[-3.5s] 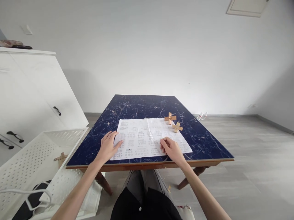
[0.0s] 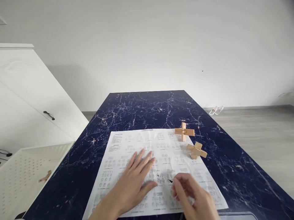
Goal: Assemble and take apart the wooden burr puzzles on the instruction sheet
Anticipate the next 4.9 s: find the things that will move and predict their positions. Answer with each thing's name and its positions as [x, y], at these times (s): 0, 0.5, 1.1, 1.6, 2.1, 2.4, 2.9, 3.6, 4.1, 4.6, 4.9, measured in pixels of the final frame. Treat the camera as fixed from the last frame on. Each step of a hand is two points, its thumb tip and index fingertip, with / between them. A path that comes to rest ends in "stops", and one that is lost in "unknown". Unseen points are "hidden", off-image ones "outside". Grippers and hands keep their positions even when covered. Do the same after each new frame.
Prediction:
wooden cross burr puzzle with numbered pieces: [184, 131] [183, 132] [143, 148] [144, 150] [145, 152] [146, 153] [145, 150] [146, 149] [147, 147] stops
left hand: [156, 184]/[159, 158] [140, 168]/[143, 156] [145, 169]/[140, 130] [146, 167]/[146, 137] [147, 167]/[147, 138] [149, 169]/[148, 138] [149, 167]/[145, 137] [149, 166]/[147, 136] [150, 162]/[149, 137] [148, 158]/[150, 138] [145, 154]/[148, 137]
right hand: [177, 180]/[175, 184] [187, 130]/[193, 137] [147, 144]/[150, 153] [148, 146]/[151, 154] [149, 148]/[151, 154] [150, 148]/[153, 155] [151, 145]/[153, 155] [154, 145]/[158, 156] [150, 154]/[154, 161] stops

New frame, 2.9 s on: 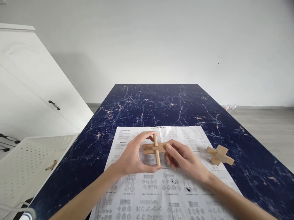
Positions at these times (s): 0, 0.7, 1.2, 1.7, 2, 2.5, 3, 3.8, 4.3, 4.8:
wooden cross burr puzzle with numbered pieces: [156, 149] [158, 148] [159, 145] stops
left hand: [162, 169]/[158, 134] [163, 169]/[160, 133] [166, 166]/[162, 135] [165, 162]/[164, 135] [161, 156]/[161, 133] [162, 156]/[163, 134] [162, 157]/[163, 134] [162, 157]/[163, 134] [162, 159]/[164, 135] [164, 161]/[163, 134]
right hand: [166, 144]/[166, 155] [170, 145]/[173, 158] [164, 154]/[167, 163] [163, 155]/[166, 164] [163, 154]/[167, 162] [163, 155]/[171, 164] stops

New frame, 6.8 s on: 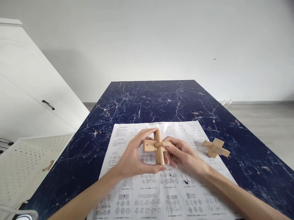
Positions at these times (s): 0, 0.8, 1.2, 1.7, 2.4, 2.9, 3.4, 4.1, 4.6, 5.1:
wooden cross burr puzzle with numbered pieces: [158, 145] [159, 140] [166, 136] [165, 136] [159, 141] [154, 146] stops
left hand: [167, 170]/[161, 130] [161, 160]/[158, 130] [150, 137]/[159, 135] [154, 138]/[153, 145] [151, 154]/[157, 128] [161, 172]/[158, 129] [161, 166]/[160, 133] [161, 166]/[163, 133] [163, 174]/[161, 132] [166, 162]/[158, 130]
right hand: [164, 142]/[162, 152] [166, 143]/[166, 154] [171, 142]/[176, 154] [170, 143]/[173, 154] [164, 144]/[168, 155] [159, 151]/[160, 164] [159, 150]/[159, 163] [161, 148]/[163, 162] [161, 148]/[159, 157] [164, 146]/[161, 143]

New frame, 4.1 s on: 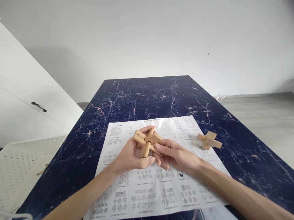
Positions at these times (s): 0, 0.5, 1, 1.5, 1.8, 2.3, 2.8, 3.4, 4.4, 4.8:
wooden cross burr puzzle with numbered pieces: [148, 142] [148, 143] [148, 141] [150, 145] [150, 143] [143, 135] [148, 135] [149, 138] [150, 142] [150, 142]
left hand: [155, 163]/[157, 130] [157, 171]/[154, 129] [160, 159]/[152, 128] [162, 163]/[156, 133] [163, 161]/[155, 130] [143, 137]/[152, 132] [146, 143]/[155, 135] [155, 161]/[153, 128] [157, 166]/[155, 134] [158, 166]/[156, 133]
right hand: [154, 145]/[157, 158] [154, 145]/[153, 154] [158, 143]/[155, 140] [158, 144]/[155, 145] [158, 143]/[157, 143] [153, 148]/[153, 145] [160, 140]/[159, 143] [161, 142]/[161, 150] [157, 147]/[162, 156] [157, 149]/[160, 157]

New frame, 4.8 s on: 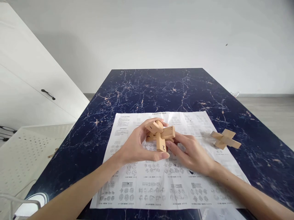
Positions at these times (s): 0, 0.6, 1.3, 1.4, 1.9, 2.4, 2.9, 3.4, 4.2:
left hand: [170, 159]/[167, 125] [174, 160]/[167, 127] [171, 159]/[167, 122] [175, 161]/[167, 121] [163, 131]/[163, 132] [161, 132]/[166, 131] [158, 132]/[161, 132] [159, 133]/[162, 134] [163, 144]/[161, 115]
right hand: [167, 142]/[169, 150] [167, 142]/[168, 150] [168, 135]/[172, 148] [169, 134]/[171, 148] [169, 129]/[175, 144] [170, 128]/[174, 143] [168, 129]/[176, 143] [169, 129]/[177, 142] [171, 133]/[172, 139]

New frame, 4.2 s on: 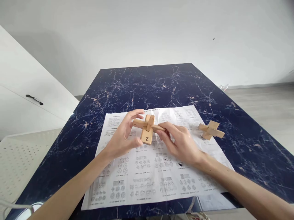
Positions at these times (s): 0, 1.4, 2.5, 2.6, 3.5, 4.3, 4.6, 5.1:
wooden cross burr puzzle with numbered pieces: [148, 128] [147, 133] [146, 128] [145, 128] [147, 134] [149, 136] [147, 134] [147, 130]
left hand: [147, 142]/[147, 114] [153, 154]/[154, 121] [146, 149]/[150, 123] [146, 150]/[150, 121] [150, 152]/[153, 119] [150, 151]/[155, 121] [149, 150]/[153, 119] [150, 161]/[151, 116]
right hand: [158, 131]/[159, 136] [159, 134]/[157, 140] [150, 140]/[150, 141] [152, 139]/[150, 138] [153, 143]/[154, 128] [156, 138]/[155, 135] [155, 135]/[156, 133] [156, 133]/[155, 130]

